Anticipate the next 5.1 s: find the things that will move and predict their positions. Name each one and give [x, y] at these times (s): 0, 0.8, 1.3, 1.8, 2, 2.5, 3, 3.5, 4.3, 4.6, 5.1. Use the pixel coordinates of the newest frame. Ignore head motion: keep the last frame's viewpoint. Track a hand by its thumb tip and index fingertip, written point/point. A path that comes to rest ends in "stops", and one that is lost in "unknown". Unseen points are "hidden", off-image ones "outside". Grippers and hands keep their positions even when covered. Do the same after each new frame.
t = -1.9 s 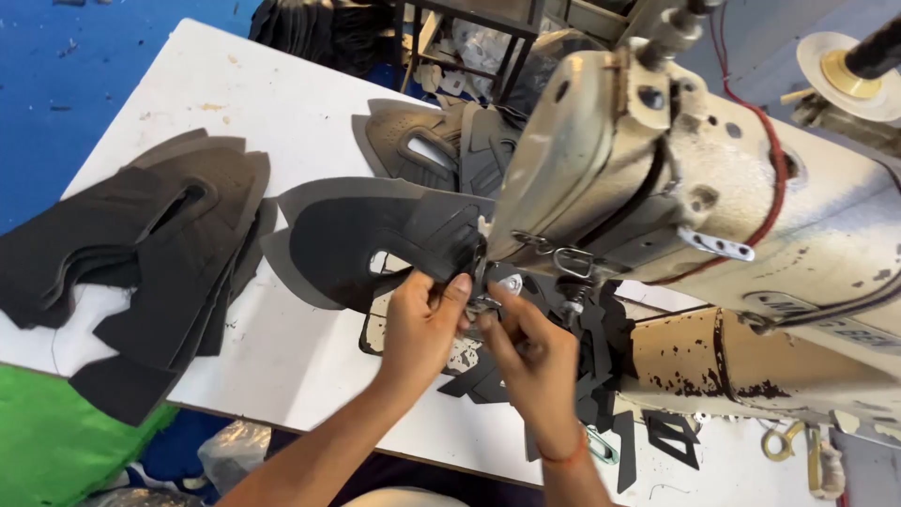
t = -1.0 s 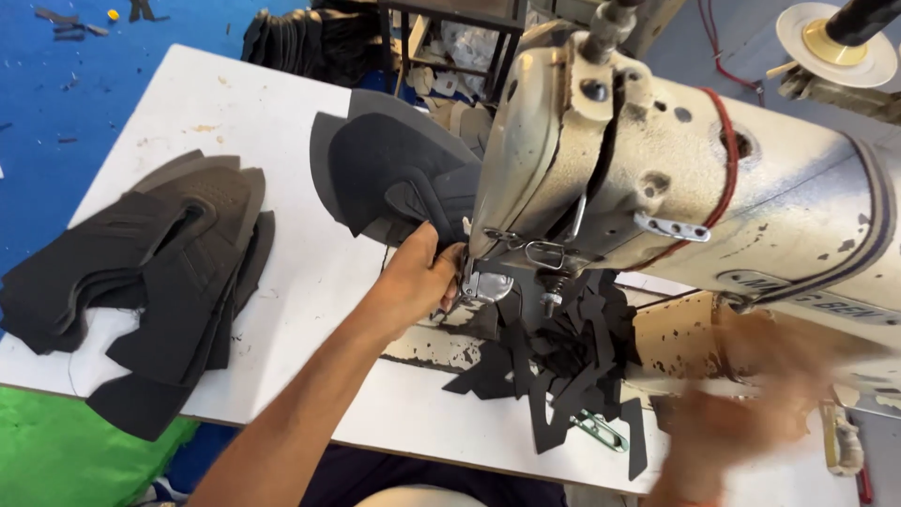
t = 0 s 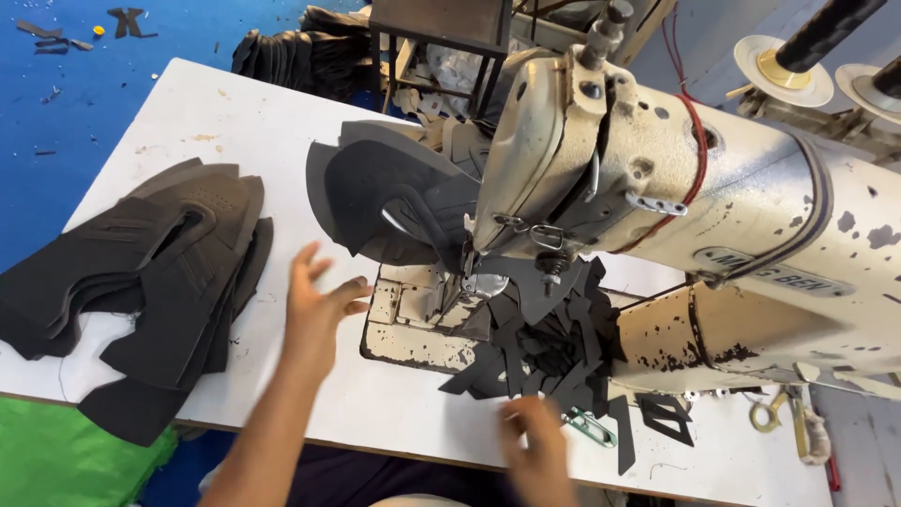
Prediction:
black shoe upper: [158, 256] [118, 286] [379, 358] [349, 382] [368, 402] [453, 413] [448, 432] [451, 434] [430, 442] [441, 441] [460, 464]
small black trim strip: hidden hidden hidden [470, 384] [500, 385] [500, 474] [454, 481] hidden hidden hidden hidden
left hand: [353, 275]/[318, 244] [227, 288]/[183, 262] [347, 455]/[353, 444] [310, 445]/[297, 434] [331, 462]/[328, 445] [442, 405]/[437, 391] [451, 438]/[458, 411] [456, 459]/[454, 438] [443, 474]/[455, 458] [452, 464]/[454, 454] [456, 465]/[468, 463]
right hand: [502, 424]/[505, 412] [471, 424]/[473, 418] [424, 469]/[434, 400] [493, 385]/[491, 379] [501, 351]/[521, 341] [529, 431]/[544, 418] [487, 415]/[520, 386] [488, 468]/[496, 436] [493, 472]/[493, 455] [485, 466]/[490, 444] [524, 484]/[507, 415]

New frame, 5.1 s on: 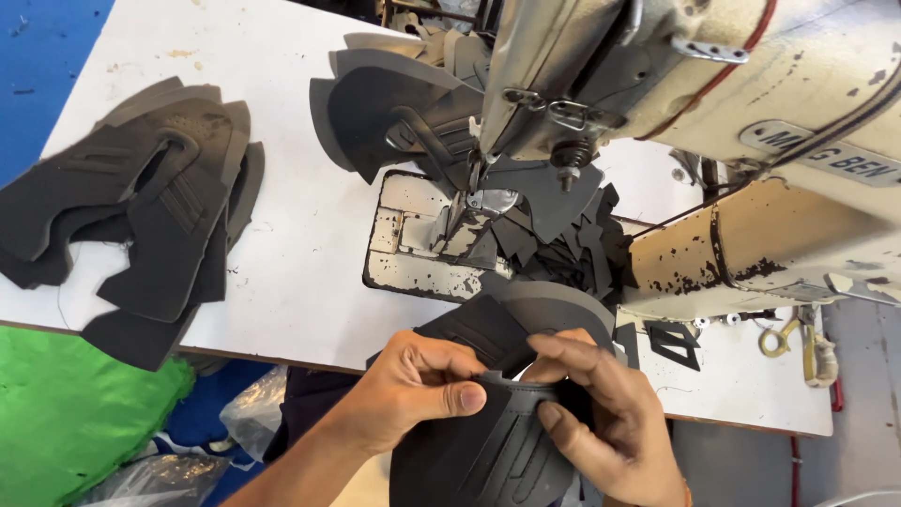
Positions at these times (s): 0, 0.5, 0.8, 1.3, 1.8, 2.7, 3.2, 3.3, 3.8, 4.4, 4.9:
black shoe upper: [397, 120] [397, 120] [397, 120] [397, 120] [397, 120] [397, 120] [397, 120] [429, 136] [415, 147] [431, 149] outside
black shoe upper: [500, 380] [549, 384] [588, 285] [485, 235] [488, 226] [509, 222] [510, 230] [510, 228] [504, 221] [507, 225] [500, 219]
left hand: [480, 392]/[491, 391] [531, 414]/[530, 406] [551, 312]/[548, 297] [478, 185]/[474, 188] [476, 191]/[475, 188] [480, 191]/[475, 191] [482, 203]/[477, 198] [484, 201]/[482, 194] [481, 195]/[478, 191] [486, 192]/[482, 189] [480, 195]/[469, 194]
right hand: [551, 414]/[535, 343] [555, 424]/[574, 407] [566, 336]/[584, 295] [495, 211]/[494, 178] [500, 214]/[496, 181] [648, 260]/[685, 226] [733, 225]/[752, 226] [565, 185]/[587, 181] [517, 98]/[496, 93] [543, 88]/[534, 100] [603, 117]/[605, 131]

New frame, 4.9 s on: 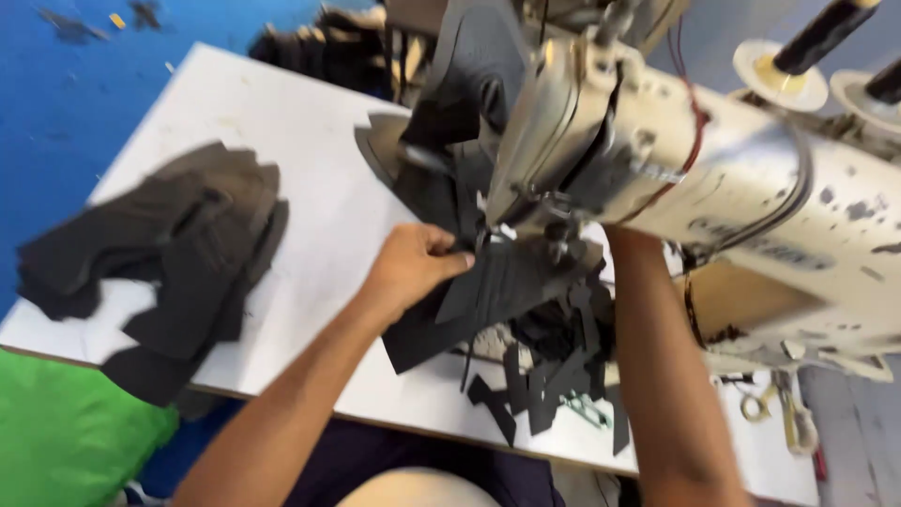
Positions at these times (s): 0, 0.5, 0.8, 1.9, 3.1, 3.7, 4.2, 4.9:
black shoe upper: [458, 92] hidden hidden hidden hidden [376, 201] stops
black shoe upper: [486, 289] [481, 294] [485, 273] [458, 256] [453, 243] [463, 214] [465, 207] [412, 273]
left hand: [469, 267]/[460, 265] [469, 267]/[466, 264] [473, 256]/[472, 249] [473, 252]/[480, 230] [474, 255]/[473, 238] [471, 239]/[462, 233] [473, 231]/[461, 221] [430, 317]/[434, 340]
right hand: [579, 202]/[582, 213] [470, 305]/[490, 285] [476, 302]/[499, 279] [490, 283]/[500, 258] [502, 286]/[513, 267] [484, 305]/[501, 266] [479, 297]/[503, 259] [528, 272]/[548, 267]

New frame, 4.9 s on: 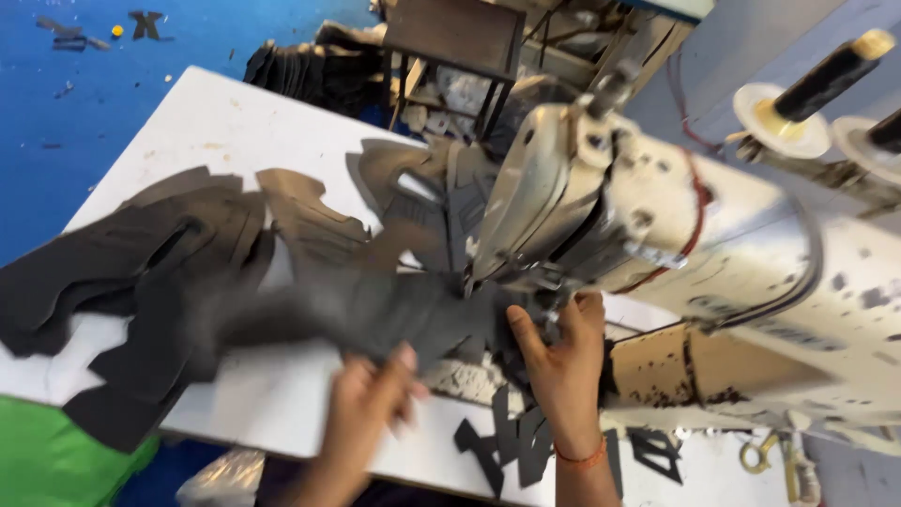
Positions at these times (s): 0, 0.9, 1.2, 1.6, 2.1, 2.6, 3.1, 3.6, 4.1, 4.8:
black shoe upper: [310, 232] [310, 232] [310, 232] [280, 308] [339, 95] hidden hidden hidden hidden hidden
black shoe upper: [387, 310] [396, 352] [372, 372] [349, 389] [389, 365] [407, 321] [409, 306] [405, 285] [369, 266] [395, 213]
left hand: [405, 357]/[410, 381] [455, 300]/[457, 296] [381, 273]/[381, 271] [338, 276]/[303, 236] [441, 285]/[411, 220] [444, 290]/[439, 274] [456, 270]/[451, 250] [468, 250]/[485, 231] [438, 309]/[433, 320] [450, 269]/[450, 270]
right hand: [510, 311]/[532, 306] [463, 358]/[485, 318] [463, 358]/[480, 313] [461, 360]/[479, 314] [465, 348]/[483, 306] [469, 331]/[465, 323] [473, 321]/[473, 312] [470, 310]/[474, 302] [490, 326]/[497, 307] [475, 347]/[467, 307]

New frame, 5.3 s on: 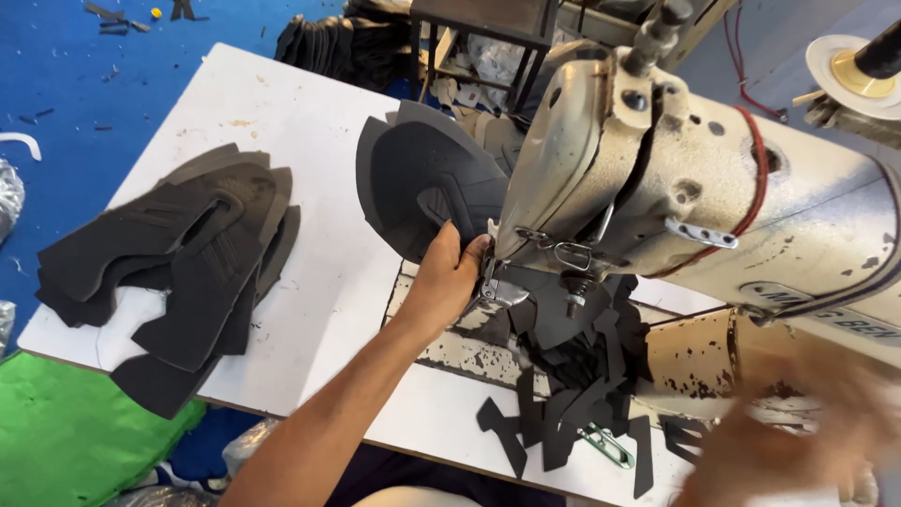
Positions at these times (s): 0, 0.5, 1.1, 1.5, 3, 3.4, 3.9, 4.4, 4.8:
black shoe upper: [434, 183] [454, 215] [434, 202] [414, 243] stops
black shoe upper: [183, 251] [183, 251] [183, 251] [197, 253] [532, 391] [405, 401] [430, 416] [482, 441] [502, 461]
stack of black shoe uppers: [180, 279] [180, 279] [180, 279] [180, 279] [195, 291] [172, 312] stops
small black trim strip: [503, 434] [503, 434] [501, 430] [508, 434] hidden hidden hidden hidden outside
left hand: [488, 236]/[486, 238] [495, 249]/[487, 257] [410, 224]/[413, 197] [298, 277]/[240, 239] [264, 330]/[248, 280] [369, 458]/[367, 429] [383, 475]/[379, 451] [436, 475]/[440, 454] [464, 496]/[477, 462]
right hand: [773, 351]/[799, 347] [783, 430]/[837, 447] [500, 427]/[510, 406] [494, 435]/[513, 411] [503, 482]/[518, 452] [404, 493]/[411, 455] [533, 438]/[550, 425] outside/[564, 504] [489, 489]/[518, 462]

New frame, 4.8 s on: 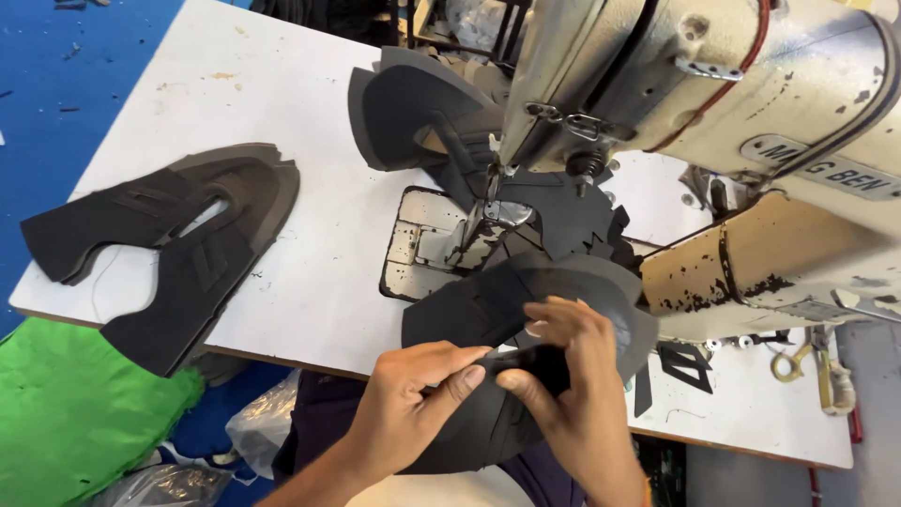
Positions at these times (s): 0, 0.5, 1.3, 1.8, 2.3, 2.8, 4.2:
black shoe upper: [514, 345] [513, 322] [481, 331] [489, 349] [512, 345] [521, 364] [518, 192]
small black trim strip: [510, 366] hidden hidden hidden hidden hidden [483, 231]
left hand: [481, 376]/[490, 348] [493, 370]/[492, 348] [483, 397]/[494, 375] [484, 386]/[488, 391] [491, 384]/[481, 379] [521, 404]/[517, 398] [492, 190]/[486, 193]
right hand: [504, 370]/[529, 341] [518, 382]/[525, 355] [524, 392]/[536, 369] [543, 397]/[539, 344] [512, 398]/[529, 377] [545, 404]/[566, 398] [520, 211]/[511, 177]

